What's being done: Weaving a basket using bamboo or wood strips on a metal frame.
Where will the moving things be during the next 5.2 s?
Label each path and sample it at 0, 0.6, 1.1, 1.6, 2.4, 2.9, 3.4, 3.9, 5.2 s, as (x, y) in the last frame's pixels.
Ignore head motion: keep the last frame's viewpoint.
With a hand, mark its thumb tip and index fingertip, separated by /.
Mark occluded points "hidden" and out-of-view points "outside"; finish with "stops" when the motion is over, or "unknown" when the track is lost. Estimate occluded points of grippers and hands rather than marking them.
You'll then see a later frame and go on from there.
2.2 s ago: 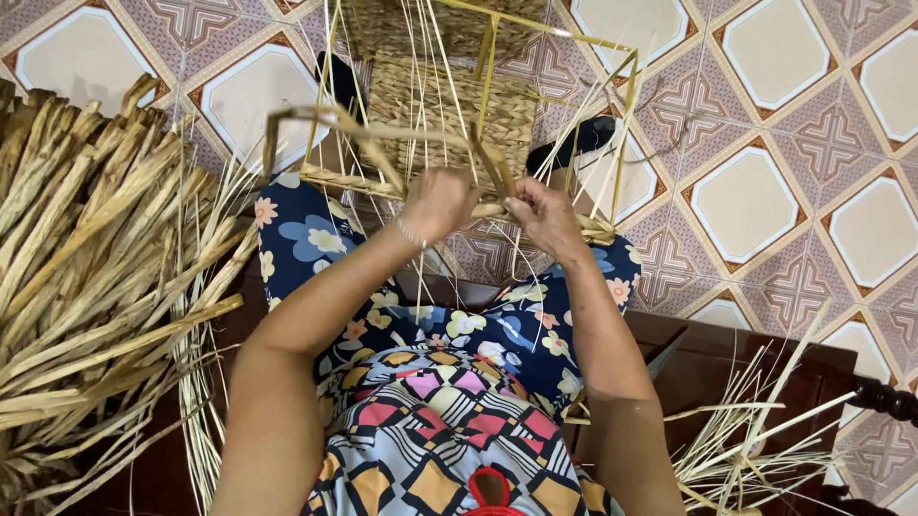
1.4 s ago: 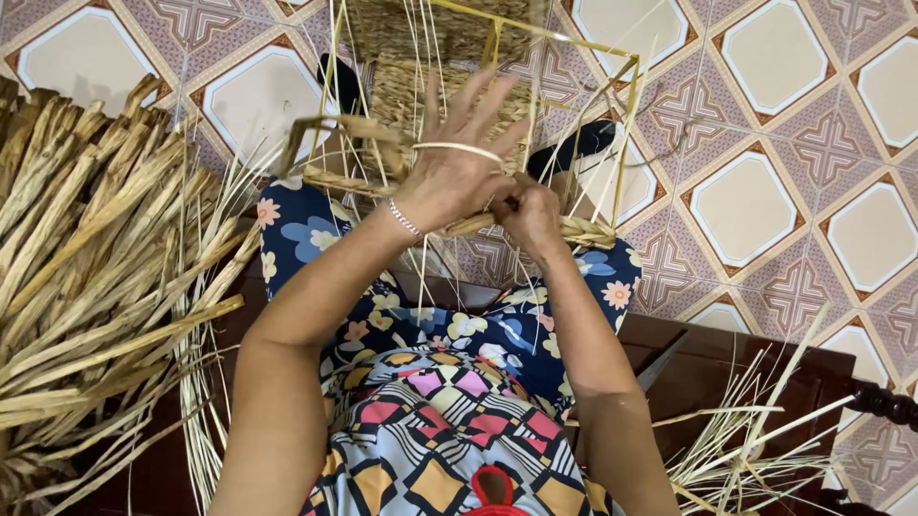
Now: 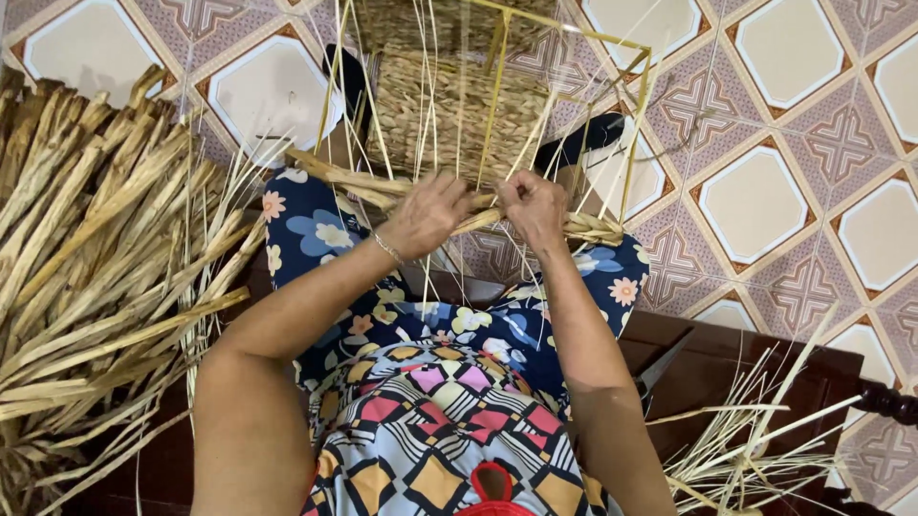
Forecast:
long dried water hyacinth weaving strand: (380, 189) (398, 211) (391, 196) (341, 133) (401, 36) (381, 129) (362, 235) (359, 243) (277, 164)
left hand: (457, 206)/(464, 202) (324, 207)/(322, 176) (404, 194)/(391, 199) (258, 113)/(242, 115) (487, 168)/(492, 161) (480, 167)/(472, 164) (455, 213)/(453, 215) (389, 204)/(398, 215) (388, 226)/(376, 209)
right hand: (500, 183)/(505, 194) (500, 184)/(520, 164) (485, 211)/(483, 191) (495, 186)/(502, 188) (506, 175)/(510, 174) (503, 190)/(499, 174) (482, 182)/(492, 184) (487, 172)/(496, 172) (489, 217)/(476, 187)

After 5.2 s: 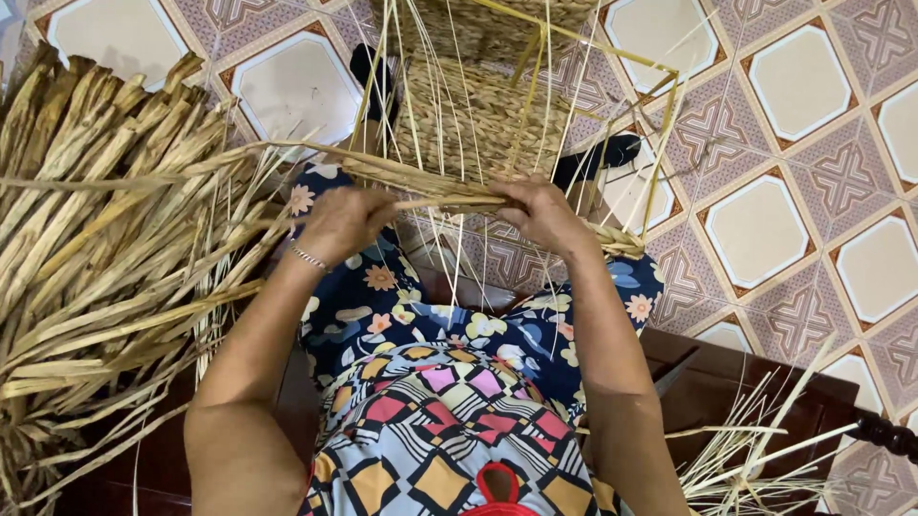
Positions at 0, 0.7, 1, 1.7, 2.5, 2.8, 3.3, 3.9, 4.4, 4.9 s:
long dried water hyacinth weaving strand: (294, 151) (274, 211) (274, 269) (279, 292) (375, 211) (365, 198) (318, 119) (293, 206) (268, 233) (248, 218)
left hand: (399, 220)/(388, 203) (485, 185)/(480, 184) (477, 195)/(482, 200) (436, 204)/(436, 197) (394, 123)/(405, 124) (450, 206)/(448, 210) (466, 158)/(453, 170) (437, 172)/(464, 182) (417, 194)/(407, 190) (307, 156)/(298, 144)
right hand: (499, 217)/(489, 187) (504, 197)/(511, 201) (495, 192)/(493, 182) (491, 179)/(495, 183) (485, 186)/(487, 191) (488, 184)/(487, 189) (488, 186)/(483, 191) (474, 182)/(474, 183) (476, 173)/(479, 188) (479, 165)/(502, 135)

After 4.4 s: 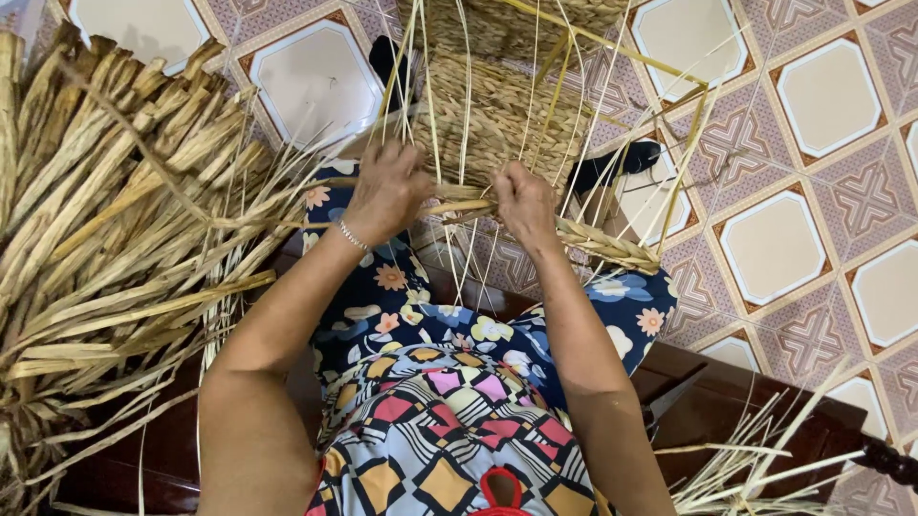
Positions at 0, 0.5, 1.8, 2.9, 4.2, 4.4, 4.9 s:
yellow metal basket frame with partial weaving: (534, 129) (538, 123) (536, 125) (544, 121) (568, 122) (570, 118) (595, 80)
long dried water hyacinth weaving strand: (280, 215) (260, 198) (245, 165) (265, 236) (316, 254) (313, 248) (351, 221)
left hand: (435, 188)/(425, 183) (326, 140)/(319, 127) (462, 158)/(457, 158) (449, 176)/(435, 174) (229, 80)/(213, 80) (231, 67)/(213, 43) (98, 178)/(62, 172)
right hand: (496, 172)/(497, 187) (501, 163)/(527, 135) (487, 184)/(489, 180) (478, 172)/(486, 177) (480, 162)/(484, 176) (481, 163)/(485, 171) (510, 144)/(516, 150)

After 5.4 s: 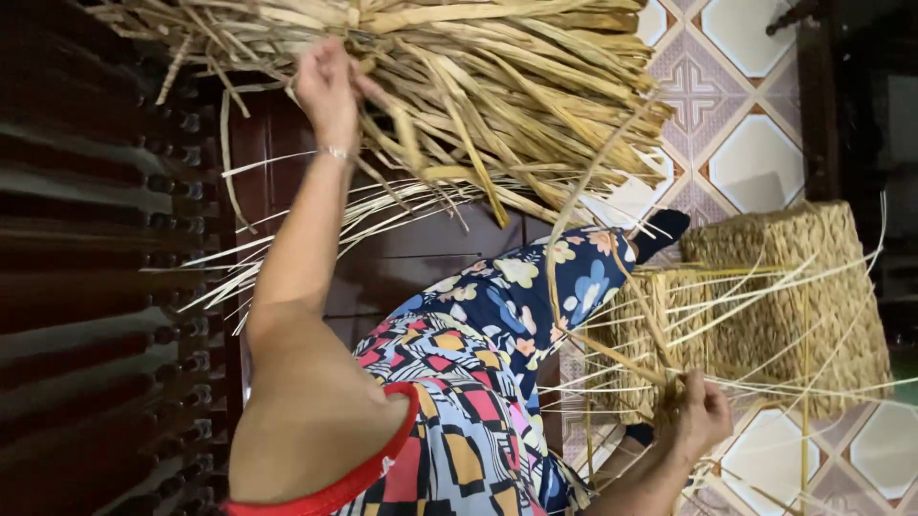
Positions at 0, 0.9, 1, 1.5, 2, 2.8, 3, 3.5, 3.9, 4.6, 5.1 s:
yellow metal basket frame with partial weaving: (696, 373) (739, 463) stops
large bundle of dried water hyacinth stalks: (438, 79) (435, 66) (433, 67) (442, 68) (487, 85) (735, 216) (742, 236) (769, 249) (772, 245) (763, 252) (776, 245)
left hand: (345, 46)/(346, 41) (360, 27)/(346, 28) (355, 25)/(340, 23) (395, 15)/(390, 25) (516, 35)/(503, 11) (776, 319)/(784, 311) (753, 339)/(779, 324) (757, 325)/(795, 311) (763, 310)/(781, 303) (776, 307)/(773, 303) (775, 311)/(786, 303)
right hand: (698, 372)/(694, 385) (758, 405)/(772, 407) (754, 381)/(764, 377) (671, 319)/(671, 318) (686, 330)/(687, 328) (779, 342)/(766, 337) (798, 349)/(776, 346) (809, 352)/(796, 349) (791, 347)/(801, 347) (778, 354)/(774, 351) (745, 324)/(753, 336)

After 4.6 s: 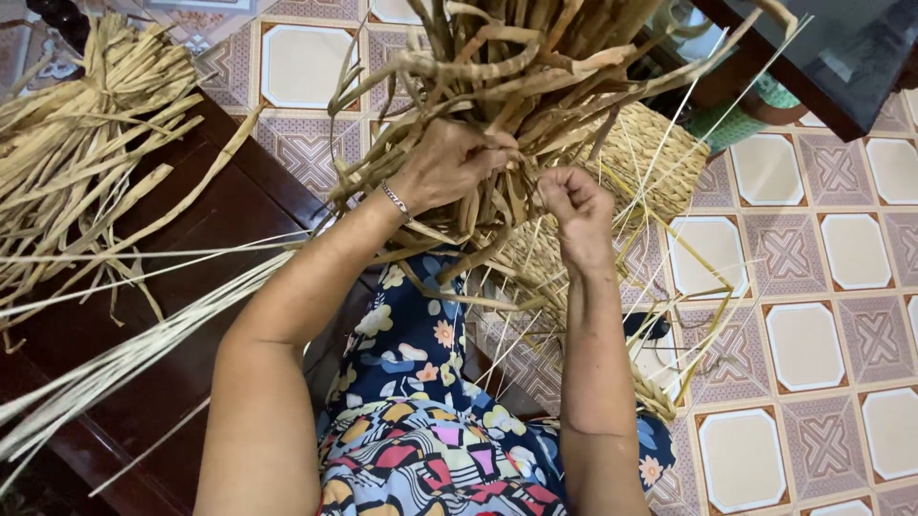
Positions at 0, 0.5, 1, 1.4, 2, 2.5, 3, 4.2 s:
large bundle of dried water hyacinth stalks: (495, 107) (489, 98) (490, 95) (487, 95) (494, 102) (496, 105) (491, 104) (511, 81)
bunch of thin white bamboo strips: (165, 333) (165, 333) (165, 333) (165, 333) (165, 333) (165, 333) (165, 333) outside
left hand: (506, 151)/(509, 148) (499, 158)/(507, 144) (497, 165)/(512, 144) (491, 150)/(497, 144) (478, 167)/(480, 162) (476, 162)/(489, 151) (476, 163)/(487, 148) (378, 196)/(352, 175)
right hand: (544, 183)/(542, 182) (495, 183)/(510, 186) (546, 201)/(540, 215) (552, 188)/(541, 203) (536, 166)/(540, 151) (544, 159)/(559, 145) (509, 147)/(517, 160) (518, 115)/(572, 71)

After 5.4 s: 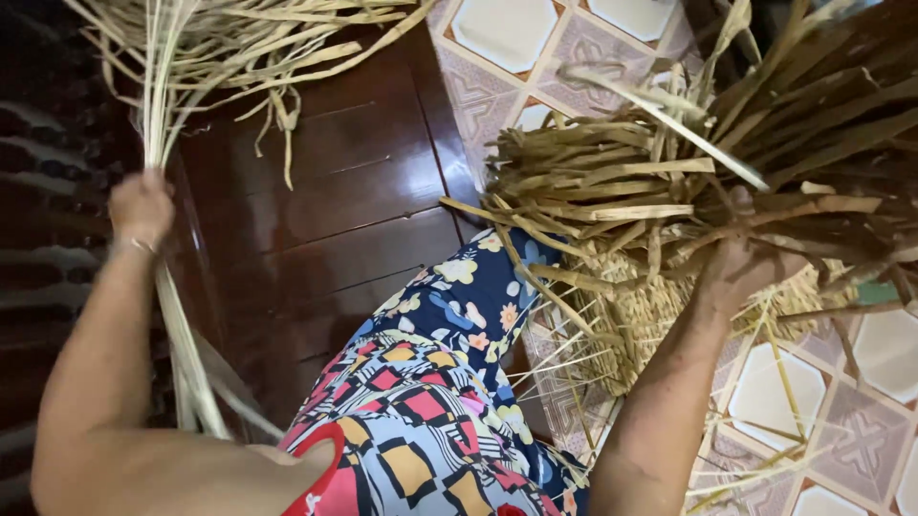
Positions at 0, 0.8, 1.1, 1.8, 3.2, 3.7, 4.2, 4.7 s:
large bundle of dried water hyacinth stalks: (710, 172) (715, 168) (725, 174) (721, 182) (748, 216) (786, 196) (569, 74) (278, 65)
bunch of thin white bamboo strips: (155, 215) (231, 295) stops
left hand: (161, 178)/(174, 198) (385, 233)/(383, 226) (445, 129)/(443, 116) (358, 232)/(365, 212) (719, 225)/(761, 139) (763, 205)/(823, 129) outside (79, 59)/(92, 44)
right hand: (737, 198)/(785, 195) (827, 258)/(803, 211) (820, 275)/(793, 257) (718, 205)/(771, 207) (770, 249)/(784, 240) (800, 224)/(789, 205) (771, 263)/(764, 253) (753, 324)/(749, 316)

